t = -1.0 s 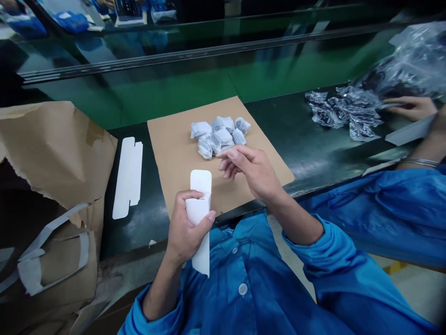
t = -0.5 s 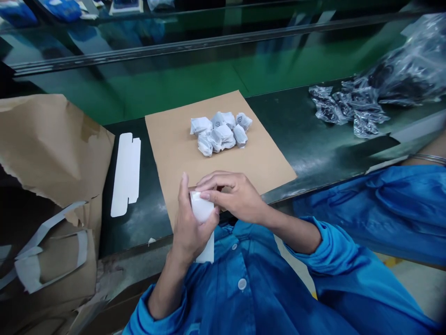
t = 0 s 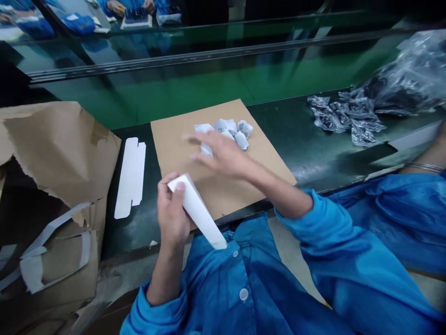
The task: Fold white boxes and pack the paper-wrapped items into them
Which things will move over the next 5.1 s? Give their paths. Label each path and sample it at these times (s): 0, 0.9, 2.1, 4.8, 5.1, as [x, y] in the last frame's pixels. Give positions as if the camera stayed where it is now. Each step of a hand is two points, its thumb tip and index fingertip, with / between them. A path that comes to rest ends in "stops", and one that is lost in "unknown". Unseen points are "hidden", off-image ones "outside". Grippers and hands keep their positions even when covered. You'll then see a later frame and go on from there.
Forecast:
white cardboard box: [198, 211] [182, 200] [182, 206] [342, 147] [342, 147]
white cardboard box: [130, 177] [130, 177] [130, 177] [181, 194] [196, 220]
left hand: [184, 184]/[178, 177] [208, 202]/[209, 182] [213, 209]/[229, 206] [203, 200]/[165, 177] [206, 205]/[194, 184]
right hand: [196, 159]/[185, 146] [237, 185]/[235, 170] [217, 195]/[215, 172] [202, 229]/[200, 198] [206, 208]/[196, 193]

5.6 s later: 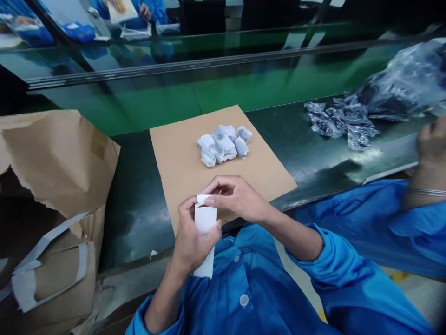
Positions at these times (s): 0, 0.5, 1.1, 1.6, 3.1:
white cardboard box: [205, 235] [204, 241] [191, 201] [187, 207] [185, 210]
paper-wrapped item: [241, 147] [241, 147] [241, 147] [246, 169] [255, 167]
left hand: [216, 218]/[199, 196] [214, 225]/[200, 193] [203, 209]/[190, 180] [206, 213]/[203, 191] [215, 208]/[208, 187]
right hand: [201, 202]/[200, 198] [210, 216]/[199, 213] [212, 201]/[206, 192] [254, 175]/[252, 163] [258, 172]/[256, 161]

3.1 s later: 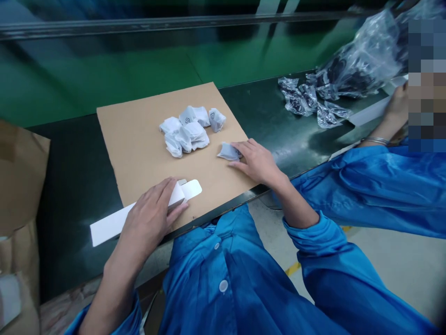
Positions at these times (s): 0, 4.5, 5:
thick stack of flat white boxes: hidden [76, 287] [102, 242]
white paper band: hidden [90, 285] [72, 279]
left hand: [186, 202]/[177, 180] [61, 302]/outside unknown
right hand: [232, 158]/[230, 145] [106, 313]/[114, 214] unknown

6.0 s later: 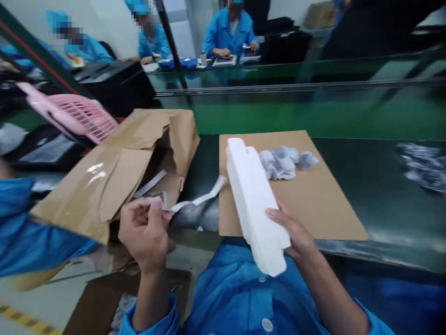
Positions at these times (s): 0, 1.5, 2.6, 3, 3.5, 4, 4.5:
thick stack of flat white boxes: [255, 205] [242, 221] [244, 237] [239, 234] [223, 224] [234, 253] [226, 186]
thin stack of flat white boxes: hidden hidden [278, 227] [269, 215] [284, 207] [297, 215] [303, 224]
left hand: [160, 202]/[153, 205] [222, 213]/[233, 203] [230, 223]/[241, 213] [226, 218]/[234, 206] [222, 206]/[221, 198] [224, 237]/[220, 228] [228, 190]/[227, 185]
right hand: [261, 209]/[255, 187] [250, 229]/[260, 185] [248, 176]/[250, 158] [260, 209]/[262, 174] [282, 191]/[292, 166] [302, 199]/[307, 172] [310, 208]/[309, 179]

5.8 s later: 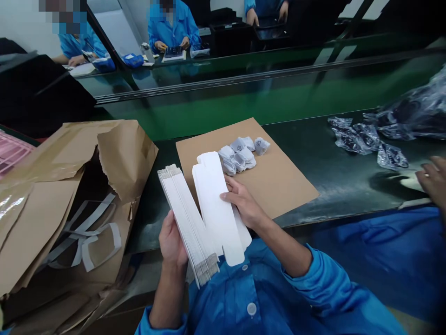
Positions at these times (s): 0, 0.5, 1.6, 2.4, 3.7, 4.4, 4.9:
thick stack of flat white boxes: [188, 224] [170, 235] [172, 242] [195, 243] [190, 252] [201, 259] [105, 318]
thin stack of flat white boxes: [220, 207] [212, 195] hidden [162, 177] stops
left hand: [172, 210]/[186, 201] [155, 228]/[173, 205] [153, 240]/[164, 230] [179, 240]/[189, 221] [180, 257]/[189, 233] [185, 269]/[202, 244] [116, 326]/[120, 282]
right hand: [220, 196]/[215, 174] [208, 201]/[204, 172] unknown

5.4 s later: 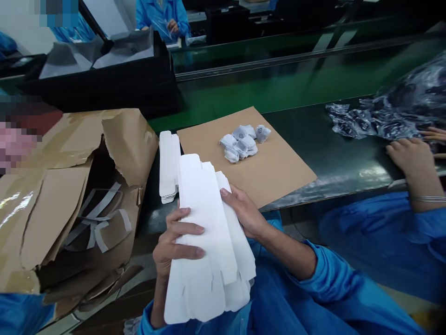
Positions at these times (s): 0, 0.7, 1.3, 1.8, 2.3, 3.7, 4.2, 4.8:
thick stack of flat white boxes: [207, 240] [218, 233] [168, 162] [156, 164] [151, 158] [156, 154] stops
white cardboard box: hidden hidden hidden hidden hidden [243, 196] [245, 201] [244, 187]
left hand: [201, 256]/[188, 256] [204, 248]/[192, 232] [152, 206]/[133, 196] [165, 208]/[141, 206] [162, 193]/[139, 191] [203, 195]/[202, 190] [218, 205]/[217, 198] [204, 188]/[203, 176]
right hand: [223, 189]/[211, 188] [220, 202]/[212, 189] [165, 145]/[170, 140] [147, 138]/[168, 133] [157, 144]/[166, 142] [246, 203]/[231, 178] [251, 211]/[236, 185] [257, 187]/[250, 175]

